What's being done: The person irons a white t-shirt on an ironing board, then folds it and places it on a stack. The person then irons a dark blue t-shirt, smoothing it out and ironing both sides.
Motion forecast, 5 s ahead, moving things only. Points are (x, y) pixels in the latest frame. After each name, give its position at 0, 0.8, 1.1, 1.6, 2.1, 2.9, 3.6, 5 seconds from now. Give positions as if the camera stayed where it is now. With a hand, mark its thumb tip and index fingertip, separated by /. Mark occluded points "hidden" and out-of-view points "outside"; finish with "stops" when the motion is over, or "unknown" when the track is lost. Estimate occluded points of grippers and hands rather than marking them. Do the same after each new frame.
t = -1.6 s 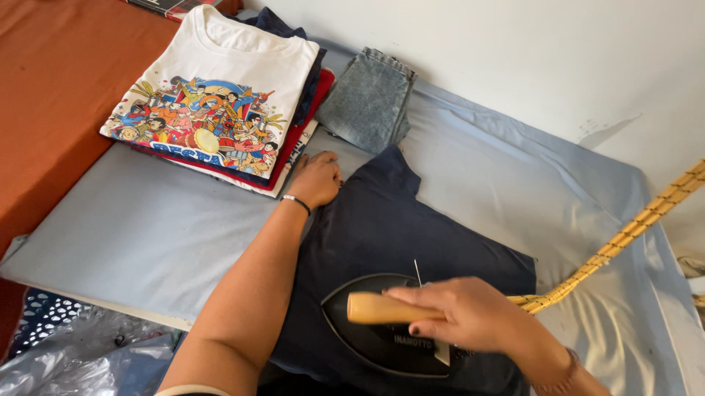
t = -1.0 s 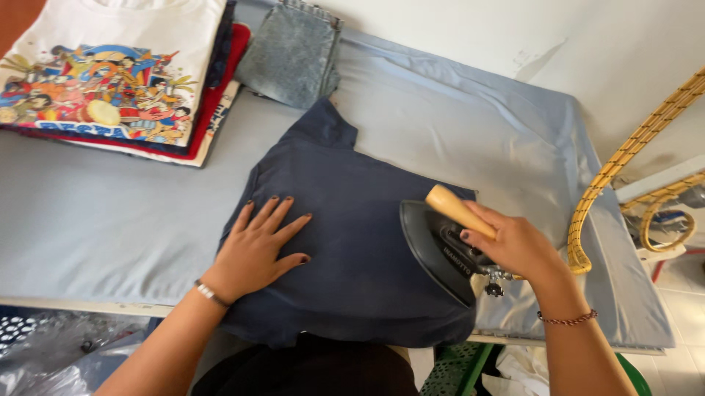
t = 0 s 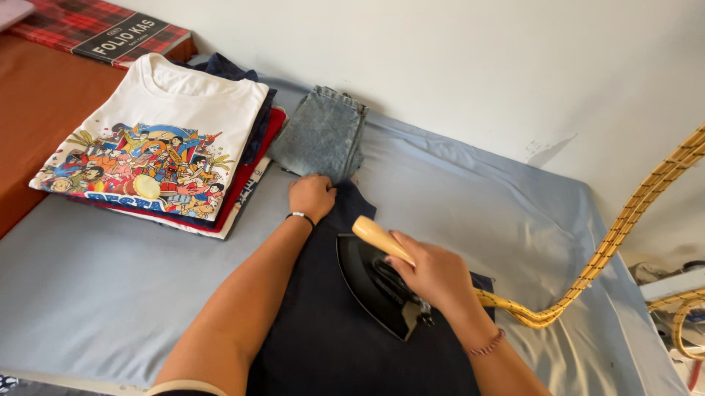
black steam iron with wooden handle: (382, 277) (366, 229) (384, 301) (458, 321) (479, 325) (455, 306) (332, 293) (365, 237)
left hand: (335, 188)/(329, 188) (334, 185)/(330, 185) (335, 185)/(331, 185) (328, 185)/(324, 185) (355, 287)/(356, 269) (262, 360)/(261, 321) (263, 361)/(257, 323) (260, 359)/(252, 319)
right hand: (389, 258)/(394, 233) (370, 208)/(380, 186) (391, 289)/(387, 256) (478, 318)/(477, 286) (499, 323)/(501, 289) (467, 291)/(478, 267) (343, 272)/(351, 244) (370, 212)/(384, 204)

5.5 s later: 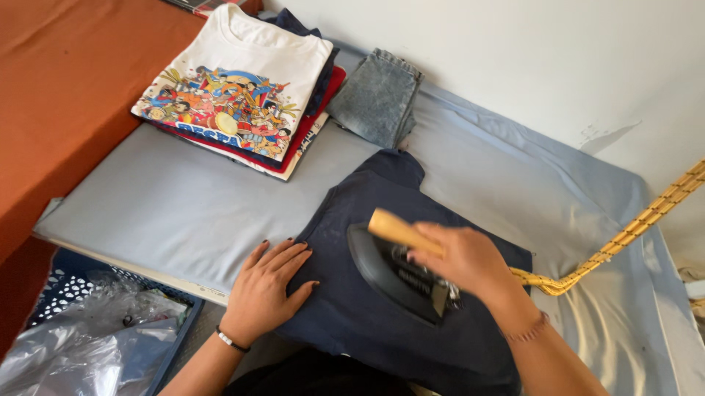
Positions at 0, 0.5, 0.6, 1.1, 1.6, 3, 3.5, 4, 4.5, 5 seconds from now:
black steam iron with wooden handle: (401, 268) (392, 315) (373, 312) (436, 343) (502, 351) (472, 246) (465, 271) (397, 207) (503, 263) (585, 294)
left hand: (311, 285)/(307, 250) (299, 272)/(311, 247) (294, 272)/(311, 244) (294, 270)/(307, 253) (352, 282)/(354, 244) (345, 287)/(349, 246) (344, 285)/(336, 239) (343, 286)/(337, 238) (340, 282)/(334, 236) (356, 194)/(351, 177)
right hand: (412, 258)/(417, 229) (406, 317)/(401, 281) (381, 310)/(375, 275) (438, 357)/(434, 316) (519, 363)/(525, 329) (476, 235)/(487, 215) (474, 272)/(472, 243) (398, 195)/(405, 177) (510, 255)/(517, 231) (603, 289)/(624, 268)

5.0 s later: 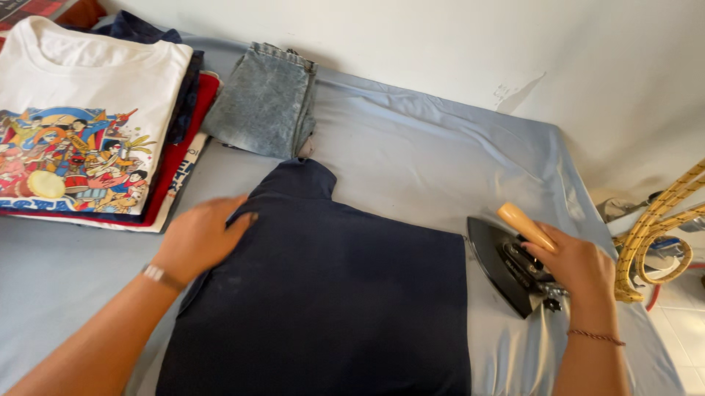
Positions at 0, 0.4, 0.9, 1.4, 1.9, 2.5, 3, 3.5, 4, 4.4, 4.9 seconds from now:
black steam iron with wooden handle: (511, 260) (519, 252) (519, 252) (519, 252) (519, 252) (519, 252) (519, 252) (519, 252) (513, 251) (501, 236) (415, 232)
dark blue t-shirt: (322, 295) (334, 290) (320, 287) (319, 320) (325, 315) (335, 276) (335, 281) (328, 284) stops
left hand: (250, 218)/(243, 198) (295, 169)/(282, 161) (278, 150)/(283, 145) (230, 279)/(256, 275) (244, 209)/(239, 206) (251, 167)/(245, 168) (227, 166)/(225, 162) (276, 206)/(272, 175) stops
right hand: (527, 248)/(541, 222) (437, 236)/(431, 221) (453, 248)/(454, 241) (448, 308)/(448, 299) (462, 267)/(468, 268) (453, 212)/(461, 211) (452, 223)/(460, 215) (420, 240)/(433, 212) (525, 238)/(541, 229) (516, 225)/(539, 214) (423, 220)/(441, 202)

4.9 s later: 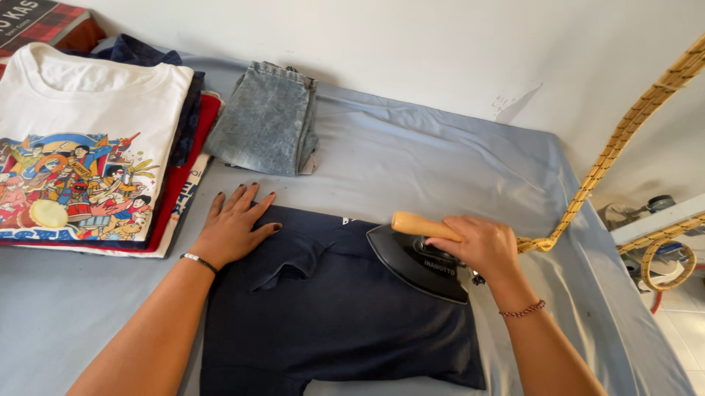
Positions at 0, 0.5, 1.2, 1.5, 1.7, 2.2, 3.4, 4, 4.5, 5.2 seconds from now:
black steam iron with wooden handle: (423, 257) (396, 249) (345, 240) (325, 234) (309, 224) (298, 235) (287, 243) (282, 234) (352, 244) (441, 264)
left hand: (277, 229)/(271, 196) (278, 230)/(272, 196) (250, 203)/(250, 196) (249, 200)/(248, 200) (250, 199)/(247, 199) (247, 199)/(247, 201) (248, 199)/(248, 200) (248, 198)/(248, 199) (247, 198)/(247, 198) (306, 250)/(315, 220)
right hand: (430, 242)/(447, 224) (403, 234)/(420, 218) (351, 221)/(369, 204) (334, 217)/(349, 196) (318, 208)/(334, 186) (316, 226)/(320, 198) (300, 232)/(314, 207) (291, 215)/(315, 202) (363, 223)/(382, 213) (456, 250)/(470, 233)

